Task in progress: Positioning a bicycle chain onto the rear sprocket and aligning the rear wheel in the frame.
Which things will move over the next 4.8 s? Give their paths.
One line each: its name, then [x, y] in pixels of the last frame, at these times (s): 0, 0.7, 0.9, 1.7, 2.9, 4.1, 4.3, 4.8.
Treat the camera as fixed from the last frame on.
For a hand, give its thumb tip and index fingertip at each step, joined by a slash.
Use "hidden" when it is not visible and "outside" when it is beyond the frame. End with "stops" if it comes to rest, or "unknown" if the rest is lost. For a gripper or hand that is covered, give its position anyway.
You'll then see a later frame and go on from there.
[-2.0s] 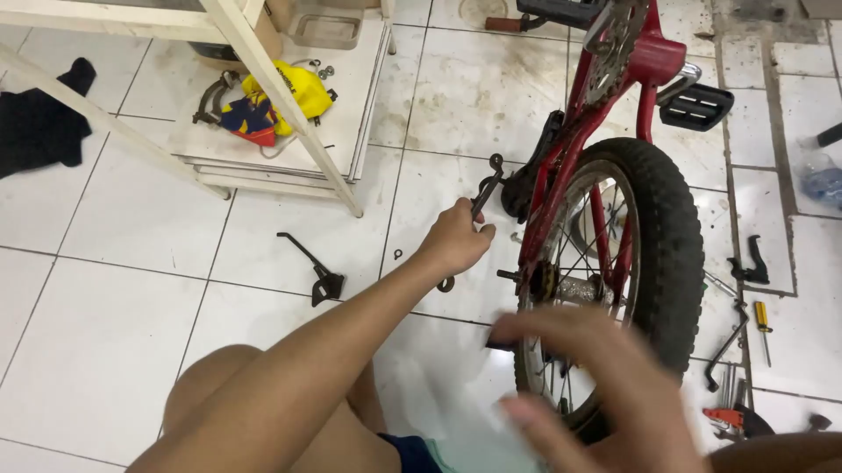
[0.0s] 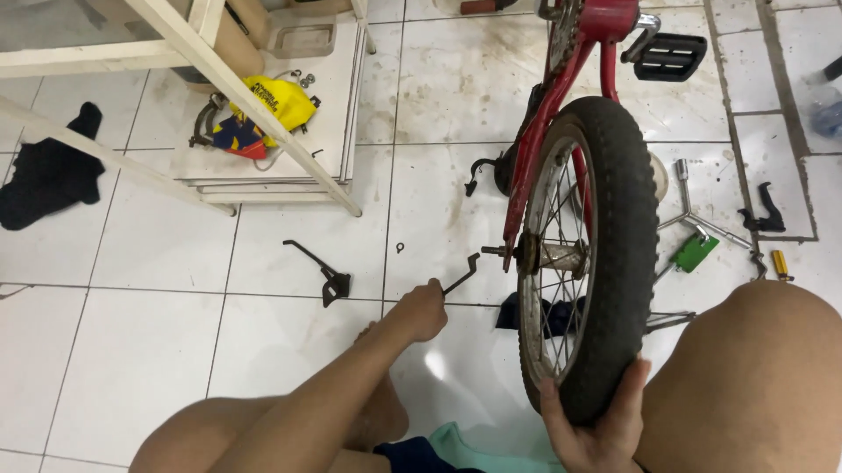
dark metal stay rod with eyelet: [447, 289] [477, 302] [476, 303] [468, 313] stops
rusty bicycle chain: [537, 112] [537, 112] [537, 112] [537, 112] [547, 115] [505, 197] [507, 200] [520, 218]
left hand: [433, 311]/[438, 308] [470, 323]/[472, 303] [471, 326]/[471, 304] [516, 111]/[507, 108] [574, 130]/[563, 137] [513, 213]/[490, 235] [506, 210]/[472, 228] [542, 227]/[528, 246]
right hand: [548, 393]/[644, 368] [567, 301]/[660, 214] [573, 249]/[653, 159] [579, 69]/[579, 67] [612, 57]/[599, 73] [460, 283]/[478, 251] [465, 296]/[479, 267] [481, 303]/[505, 275]

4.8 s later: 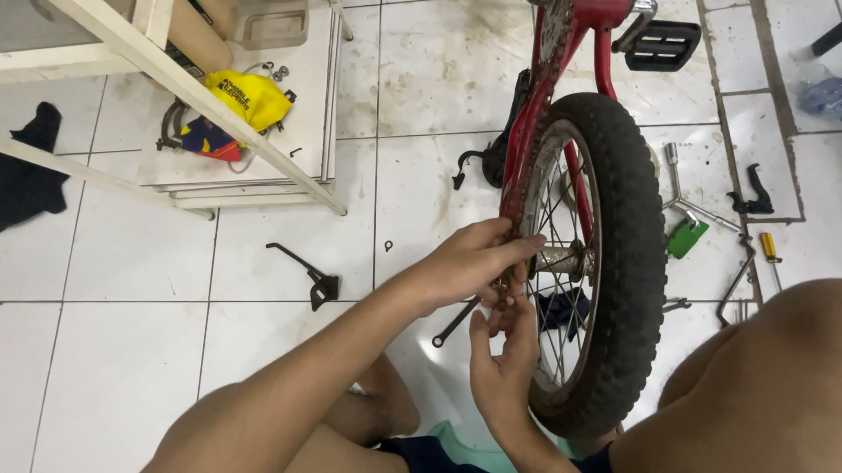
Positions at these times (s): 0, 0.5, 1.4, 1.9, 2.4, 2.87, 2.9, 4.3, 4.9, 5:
rusty bicycle chain: [516, 217] [517, 213] [514, 205] [521, 198] [523, 192] [535, 184] [535, 184] [518, 158] [550, 96] [561, 83]
left hand: [546, 240]/[530, 258] [526, 241]/[518, 259] [513, 253]/[510, 260] [517, 252]/[510, 255] [515, 251]/[505, 253] [528, 249]/[511, 257] [532, 250]/[512, 257] [519, 213]/[503, 216] [545, 154]/[554, 155] [561, 150]/[570, 141]
right hand: [480, 315]/[504, 283] [489, 313]/[498, 297] [496, 316]/[491, 314] [491, 317]/[498, 307] [485, 311]/[500, 291] [485, 305]/[498, 284] [486, 305]/[500, 284] [448, 367]/[452, 319] [720, 128]/[700, 125] [661, 50]/[649, 67]

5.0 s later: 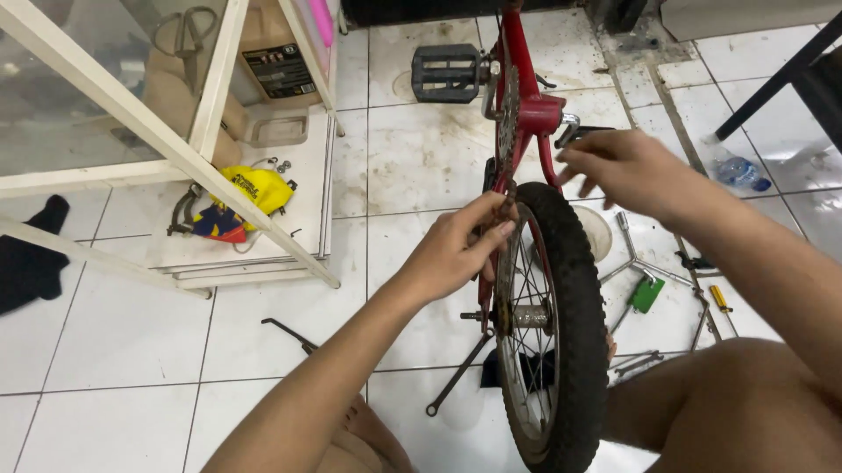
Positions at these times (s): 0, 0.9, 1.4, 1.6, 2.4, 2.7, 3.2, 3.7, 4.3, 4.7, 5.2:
rusty bicycle chain: [509, 180] [522, 131] [523, 132] [513, 131] [521, 126] [531, 123] [523, 131] [526, 132] [521, 132] [519, 136] [515, 138]
left hand: [511, 228]/[518, 221] [504, 205]/[512, 193] [516, 203]/[517, 184] [507, 203]/[508, 186] [519, 185]/[521, 189] [528, 179]/[528, 184] [526, 192]/[517, 202] [526, 198]/[522, 202] [519, 197]/[516, 199] [516, 186]/[517, 201] [520, 185]/[519, 193]
right hand: [569, 161]/[567, 169] [544, 36]/[529, 58] [525, 39]/[513, 55] [517, 38]/[506, 56] [516, 39]/[511, 48] [533, 29]/[523, 38] [524, 40]/[513, 31] [526, 33]/[519, 29] [525, 31]/[516, 30] [521, 41]/[513, 50] [514, 51]/[514, 57]

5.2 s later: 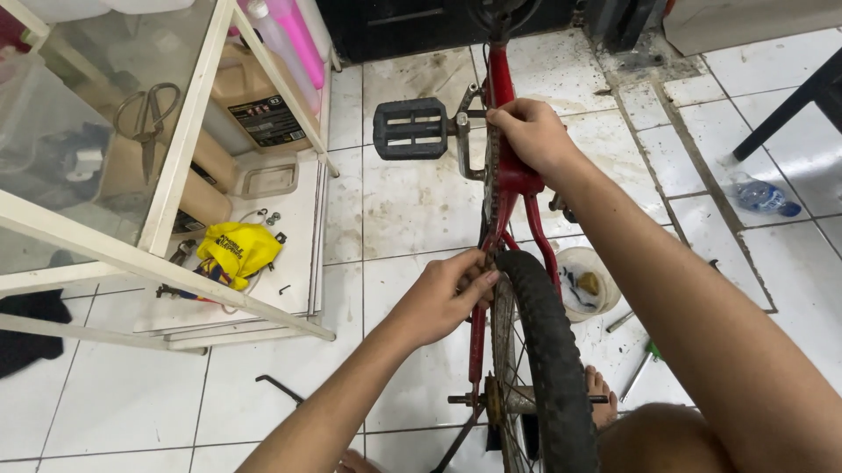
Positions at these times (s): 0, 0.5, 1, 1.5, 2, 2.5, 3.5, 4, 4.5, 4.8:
rusty bicycle chain: [489, 214] [484, 219] [478, 225] [468, 227] [460, 244] [453, 261] [450, 286] [453, 289] [456, 286] [462, 273]
bicycle chainring with crank and pedals: [493, 166] [487, 172] [486, 175] [481, 173] [473, 175] [463, 180] [472, 176] [480, 175] stops
left hand: [494, 275]/[496, 279] [492, 275]/[491, 262] [484, 275]/[480, 272] [464, 259]/[466, 292] [461, 283]/[463, 321] [462, 306]/[456, 351] [448, 366]/[446, 376] [450, 359]/[436, 372] [454, 382]/[443, 386] [471, 359]/[459, 366]
right hand: [483, 117]/[486, 120] [478, 148]/[477, 135] [474, 138]/[479, 119] [471, 131]/[474, 125] [462, 144]/[464, 133] [460, 166]/[458, 143] [462, 145]/[460, 131] [468, 127]/[471, 125] [469, 151]/[463, 125] [478, 123]/[475, 138]

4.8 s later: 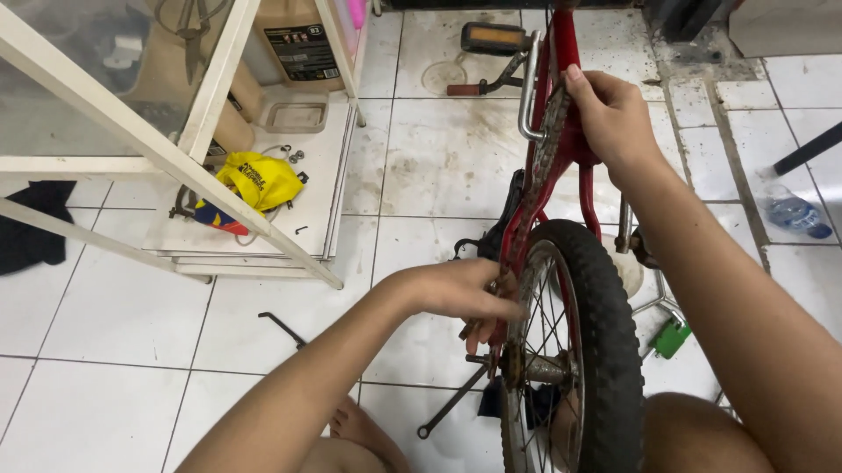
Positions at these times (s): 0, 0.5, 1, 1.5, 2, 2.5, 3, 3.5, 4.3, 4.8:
rusty bicycle chain: [521, 230] [525, 223] [522, 221] [534, 213] [572, 201] [549, 194] [554, 196] [552, 204] [531, 219] [525, 228]
left hand: [520, 318]/[504, 324] [527, 302]/[512, 299] [514, 311]/[510, 295] [535, 279]/[508, 301] [584, 294]/[549, 312] [556, 264]/[514, 312] [563, 267]/[522, 312] [557, 272]/[523, 311] [533, 290]/[517, 330] [526, 316]/[507, 335]
right hand: [568, 69]/[555, 88] [538, 114]/[560, 60] [557, 92]/[558, 64] [578, 91]/[565, 63] [574, 94]/[561, 60] [573, 123]/[546, 99] [575, 106]/[556, 107] [582, 104]/[563, 107] [559, 118]/[557, 80] [545, 128]/[563, 86]

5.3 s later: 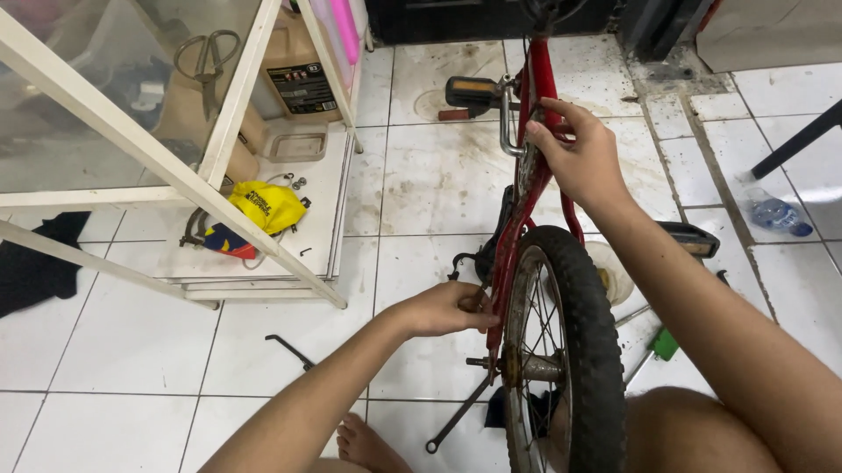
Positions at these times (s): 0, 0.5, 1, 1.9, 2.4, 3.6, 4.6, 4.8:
rusty bicycle chain: [503, 243] [502, 258] [494, 269] [479, 313] [474, 314] [502, 288] [502, 283] [500, 273]
bicycle chainring with crank and pedals: [528, 155] [528, 156] [526, 157] [525, 161] [525, 166] [526, 165] [520, 171] [519, 169]
left hand: [503, 322]/[494, 319] [501, 345]/[484, 339] [494, 348]/[494, 335] [481, 370]/[461, 369] [478, 372]/[452, 370] [494, 398]/[494, 357] [494, 341]/[488, 338] [495, 339]/[485, 340]
right hand: [528, 127]/[543, 105] [527, 130]/[540, 106] [531, 112]/[534, 103] [531, 126]/[538, 105] [532, 135]/[529, 108] [531, 121]/[524, 114] [528, 130]/[536, 149] [514, 149]/[518, 141]

